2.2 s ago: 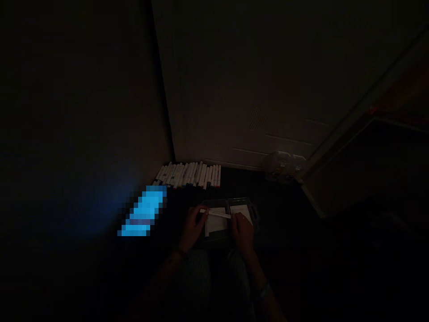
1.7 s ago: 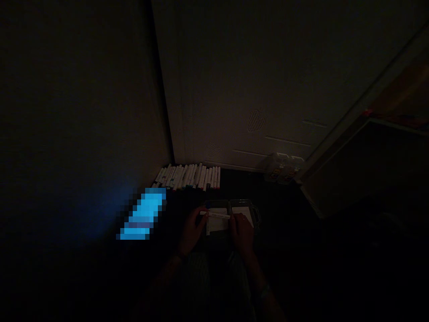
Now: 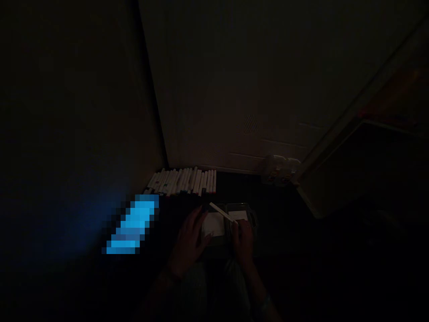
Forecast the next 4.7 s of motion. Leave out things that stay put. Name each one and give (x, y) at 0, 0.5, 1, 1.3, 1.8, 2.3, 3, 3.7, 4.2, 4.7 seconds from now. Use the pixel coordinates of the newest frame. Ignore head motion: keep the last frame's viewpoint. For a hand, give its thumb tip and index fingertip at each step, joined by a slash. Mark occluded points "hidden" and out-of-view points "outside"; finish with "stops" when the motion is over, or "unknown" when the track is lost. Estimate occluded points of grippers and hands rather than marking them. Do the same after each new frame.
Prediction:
white marker pen: (223, 213) (222, 214) (216, 219) (215, 223) (215, 224) (214, 225) (222, 216) (208, 222) stops
left hand: (210, 234)/(207, 214) (209, 246)/(213, 228) (197, 219)/(198, 210) (198, 222)/(201, 220) (199, 223)/(200, 221) (198, 223)/(200, 220) (194, 219)/(200, 220) (200, 223)/(202, 212) (200, 221)/(205, 211) (203, 223)/(208, 213)
right hand: (237, 225)/(233, 225) (236, 225)/(232, 224) (233, 226)/(229, 227) (230, 227)/(227, 224) (230, 226)/(227, 224) (225, 231)/(225, 225) (236, 230)/(234, 222) (213, 234)/(212, 226) (204, 243)/(204, 233) (206, 240)/(204, 233)

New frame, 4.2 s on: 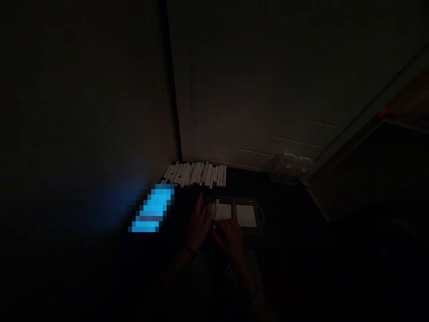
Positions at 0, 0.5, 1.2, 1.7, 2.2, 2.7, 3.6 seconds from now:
left hand: (210, 212)/(215, 203) (214, 213)/(218, 205) (214, 214)/(215, 201) (214, 224)/(213, 205) stops
right hand: (214, 232)/(214, 223) (216, 229)/(214, 223) (223, 226)/(220, 220) (227, 227)/(223, 217) (228, 217)/(224, 204) (224, 216)/(221, 200) (223, 216)/(219, 201)

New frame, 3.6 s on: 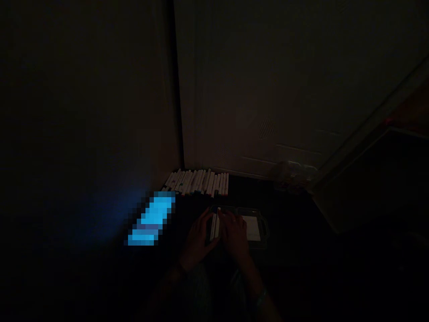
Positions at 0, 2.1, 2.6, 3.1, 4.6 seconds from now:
white marker pen: hidden hidden hidden (180, 165) (225, 222)
right hand: (226, 225)/(222, 210) (268, 221)/(268, 215) (269, 219)/(269, 214) (270, 220)/(272, 213) (245, 229)/(241, 220)

